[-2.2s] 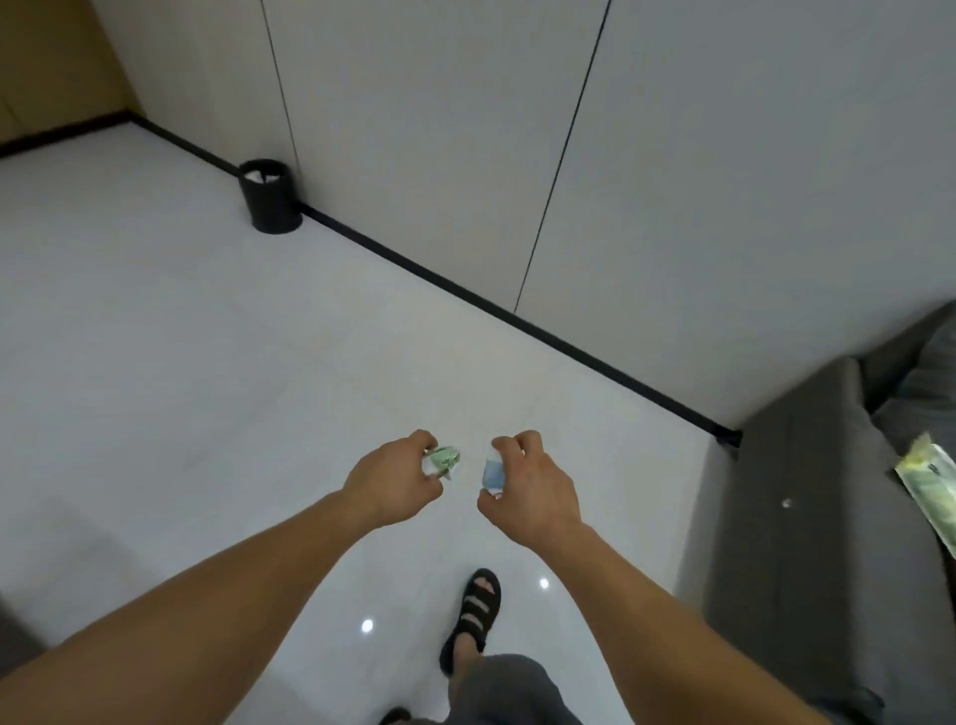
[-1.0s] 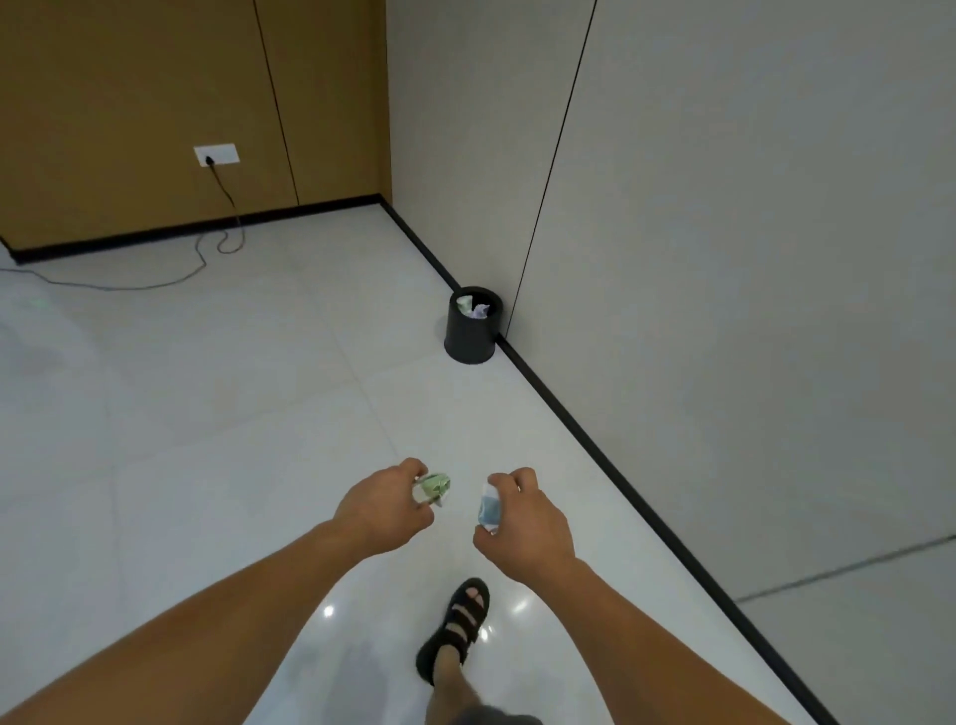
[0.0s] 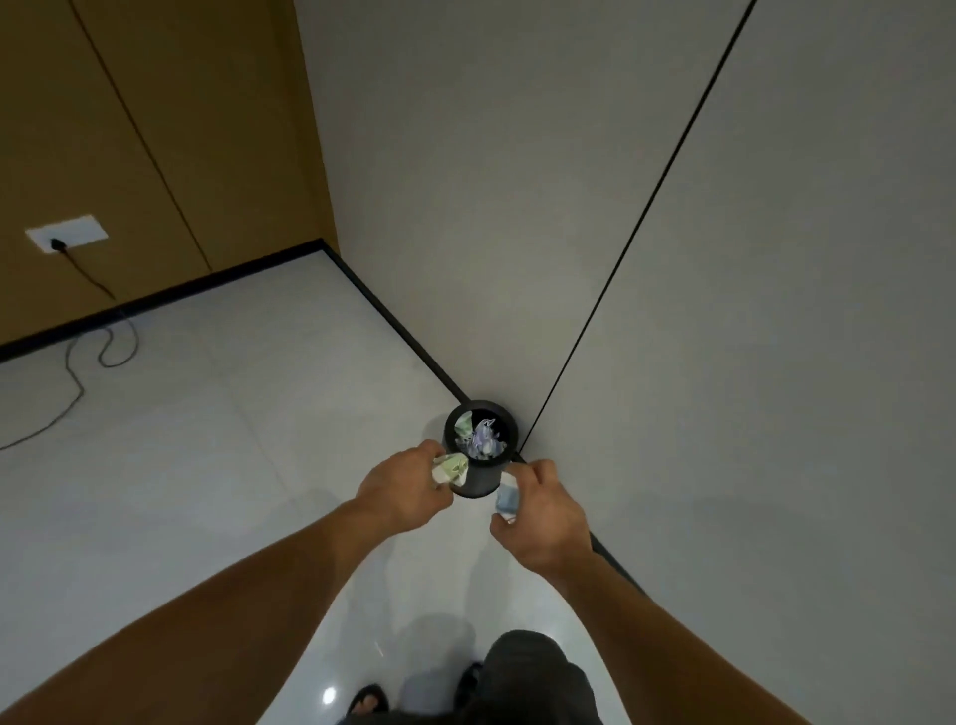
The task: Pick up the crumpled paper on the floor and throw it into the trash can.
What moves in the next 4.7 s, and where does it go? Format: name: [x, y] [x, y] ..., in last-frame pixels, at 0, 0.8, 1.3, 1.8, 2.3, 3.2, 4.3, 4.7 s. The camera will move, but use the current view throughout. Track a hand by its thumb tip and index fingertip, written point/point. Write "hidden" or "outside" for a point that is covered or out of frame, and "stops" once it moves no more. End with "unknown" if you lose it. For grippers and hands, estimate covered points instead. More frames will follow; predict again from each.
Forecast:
crushed green paper cup: [451, 469] [485, 394] hidden hidden hidden hidden hidden hidden
crushed blue and white paper cup: [506, 498] [504, 401] [496, 413] hidden hidden hidden hidden hidden
left hand: [447, 485]/[441, 453] [483, 398]/[477, 385] [474, 421]/[472, 403] [497, 347]/[501, 330] [579, 396]/[609, 380] outside unknown
right hand: [492, 513]/[509, 467] [497, 410]/[506, 393] [485, 432]/[500, 418] [520, 366]/[543, 353] [593, 417]/[642, 432] outside unknown

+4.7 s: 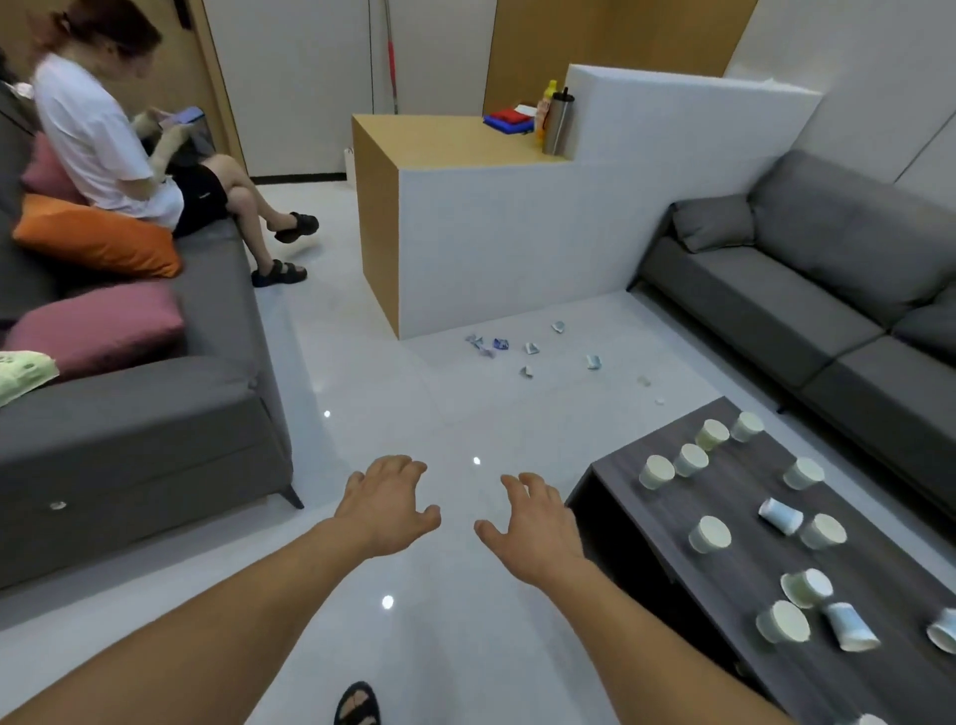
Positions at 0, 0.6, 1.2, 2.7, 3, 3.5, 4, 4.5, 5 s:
crumpled lilac paper: [487, 353] [487, 353] [487, 353] [482, 352] [477, 336] [454, 343] [469, 327] [457, 340] [469, 322]
crushed blue and white paper cup: [478, 344] [478, 344] [478, 344] [478, 344] [478, 344] [478, 344] [478, 344] [478, 344] [487, 325]
left hand: [438, 506]/[422, 461] [478, 302]/[468, 286] [491, 246]/[486, 240] [477, 341]/[471, 342] [479, 331]/[477, 334] [459, 341]/[457, 343] [475, 317]/[474, 326] [463, 339]/[457, 341] [473, 321]/[470, 322]
right hand: [479, 516]/[506, 472] [513, 313]/[530, 299] [522, 260]/[537, 256] [485, 351]/[486, 351] [476, 338]/[479, 335] [470, 339]/[472, 336] [471, 328]/[473, 325] [475, 344]/[477, 333] [484, 326]/[487, 322]

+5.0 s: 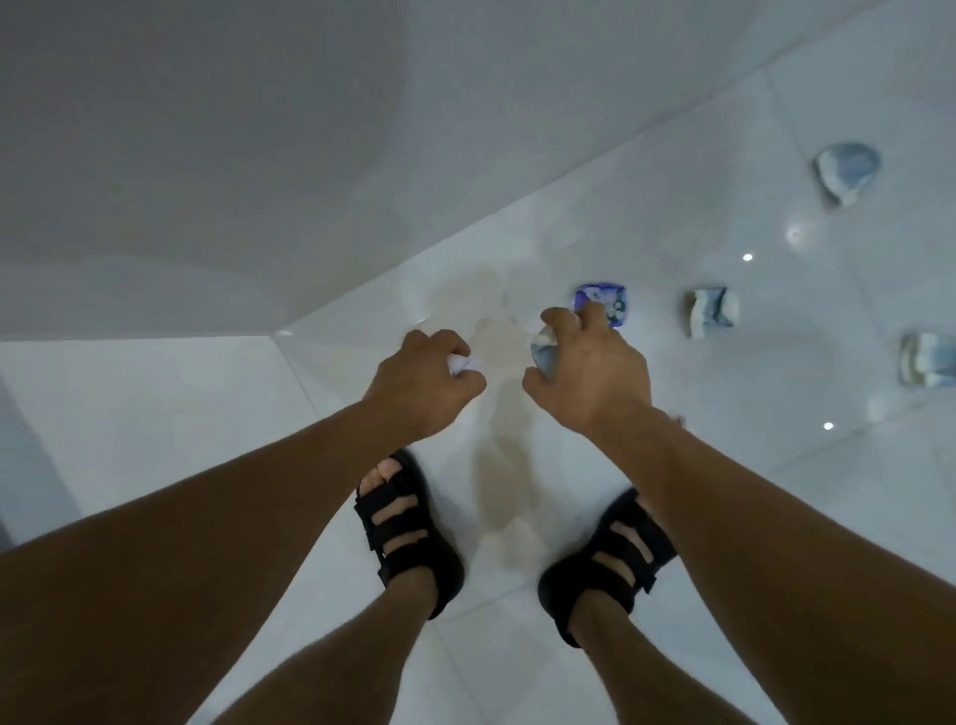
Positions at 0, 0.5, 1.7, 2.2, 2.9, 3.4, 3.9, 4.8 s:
crumpled lilac paper: [462, 363] hidden hidden hidden hidden hidden hidden outside
crumpled lilac paper: [462, 363] hidden hidden hidden hidden hidden hidden outside
crushed blue and white paper cup: [545, 351] hidden hidden hidden hidden hidden hidden outside

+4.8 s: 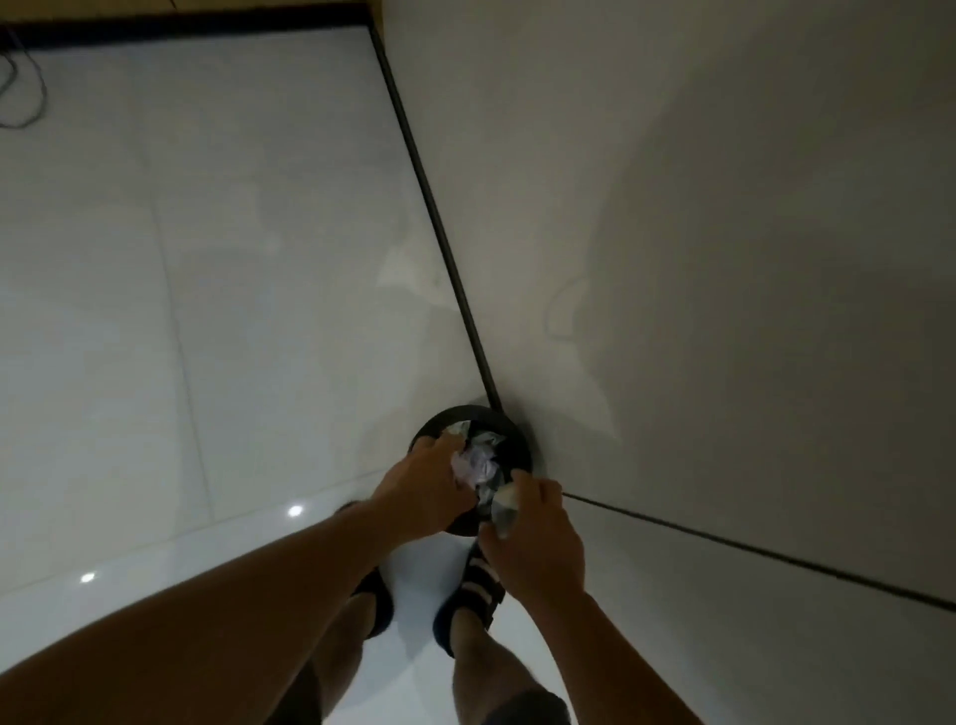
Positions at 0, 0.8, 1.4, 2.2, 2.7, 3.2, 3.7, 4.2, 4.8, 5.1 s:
crumpled lilac paper: [463, 466] [449, 443] hidden hidden hidden hidden hidden hidden hidden hidden
crumpled lilac paper: [463, 466] [449, 443] hidden hidden hidden hidden hidden hidden hidden hidden
left hand: [476, 486]/[460, 434] [406, 396]/[384, 335] outside unknown
right hand: [484, 523]/[516, 470] [446, 473]/[484, 405] outside unknown

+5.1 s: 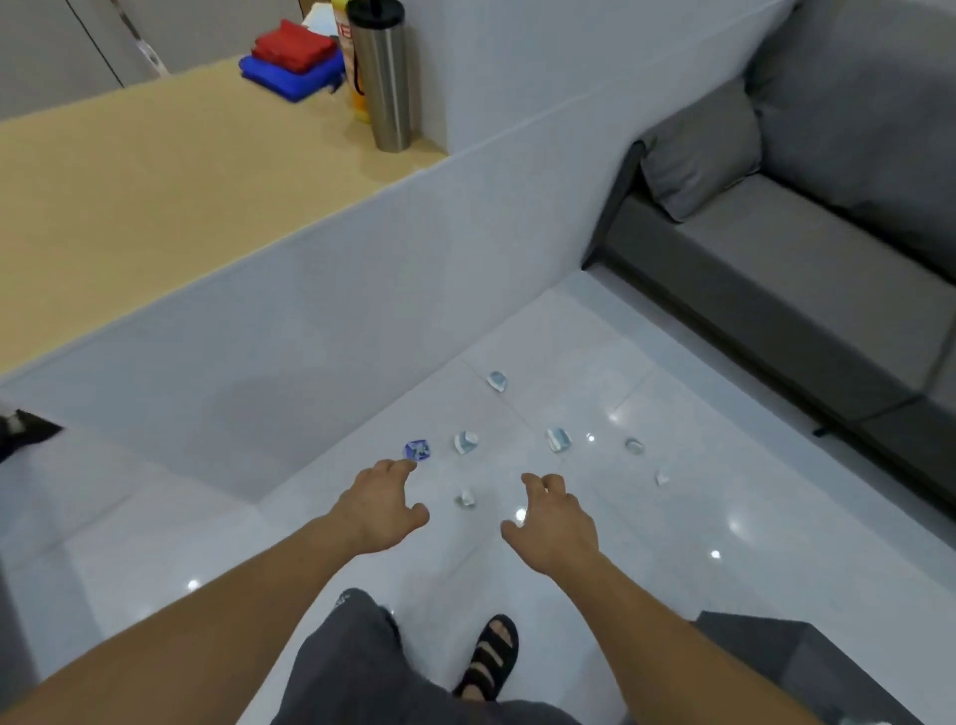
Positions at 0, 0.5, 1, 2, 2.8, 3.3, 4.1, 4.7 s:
dark blue patterned wrapper: [417, 448] [417, 448] [417, 448] [413, 454] [430, 447] [444, 415] [632, 304] outside
crushed blue and white paper cup: [465, 441] [465, 441] [465, 441] [465, 441] [463, 441] [473, 426] [673, 327] outside
left hand: [424, 506]/[409, 458] [434, 442]/[432, 425] [455, 479]/[449, 469] [394, 457]/[390, 444] [427, 447]/[423, 448] [444, 415]/[441, 419] [631, 299]/[618, 307] outside
right hand: [506, 518]/[526, 473] [471, 471]/[489, 454] [461, 504]/[471, 486] [419, 457]/[418, 443] [456, 453]/[462, 425] [466, 433]/[477, 411] [643, 328]/[697, 303] outside

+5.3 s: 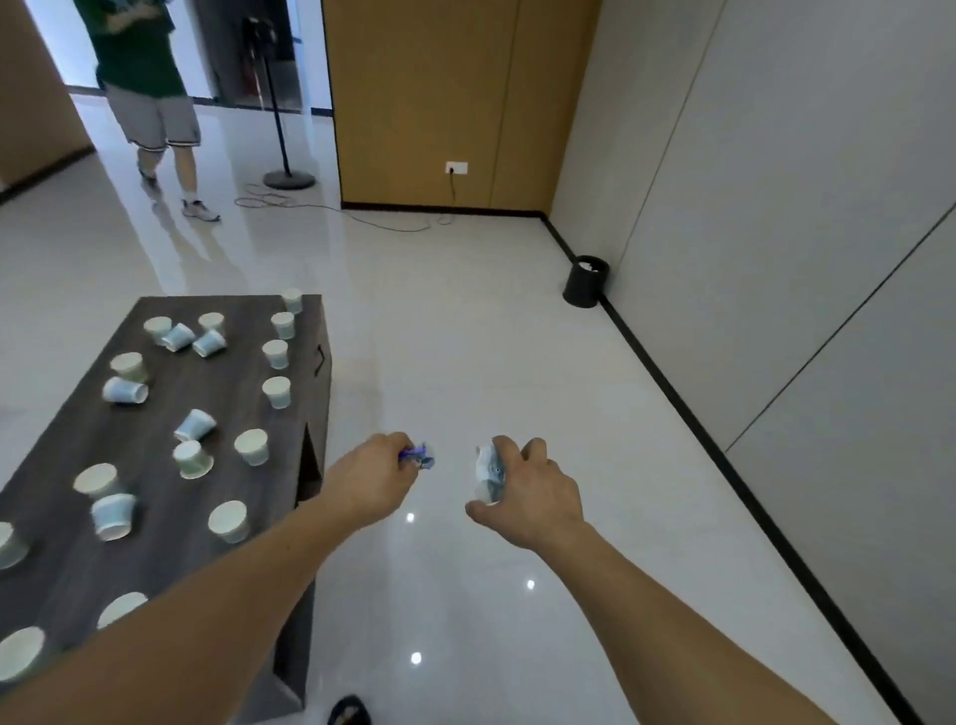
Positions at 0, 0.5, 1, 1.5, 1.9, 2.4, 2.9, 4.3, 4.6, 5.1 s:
dark blue patterned wrapper: [417, 456] [515, 348] [570, 294] [592, 254] [608, 230] [607, 216] [599, 221] [579, 238] stops
crushed blue and white paper cup: [488, 472] [566, 352] [614, 296] [624, 254] [632, 229] [629, 211] [615, 217] [595, 239] stops
left hand: [409, 455]/[407, 466] [515, 324]/[510, 333] [578, 269]/[574, 273] [598, 230]/[596, 235] [614, 206]/[612, 211] [614, 193]/[612, 196] [605, 199]/[602, 202] [591, 197]/[588, 204] [592, 183]/[586, 189] [584, 195]/[579, 200]
right hand: [466, 504]/[496, 440] [547, 356]/[577, 328] [606, 294]/[623, 274] [620, 251]/[630, 238] [628, 223]/[637, 214] [628, 204]/[634, 196] [614, 207]/[620, 204] [600, 198]/[606, 198] [601, 189]/[606, 189] [598, 196]/[602, 198]

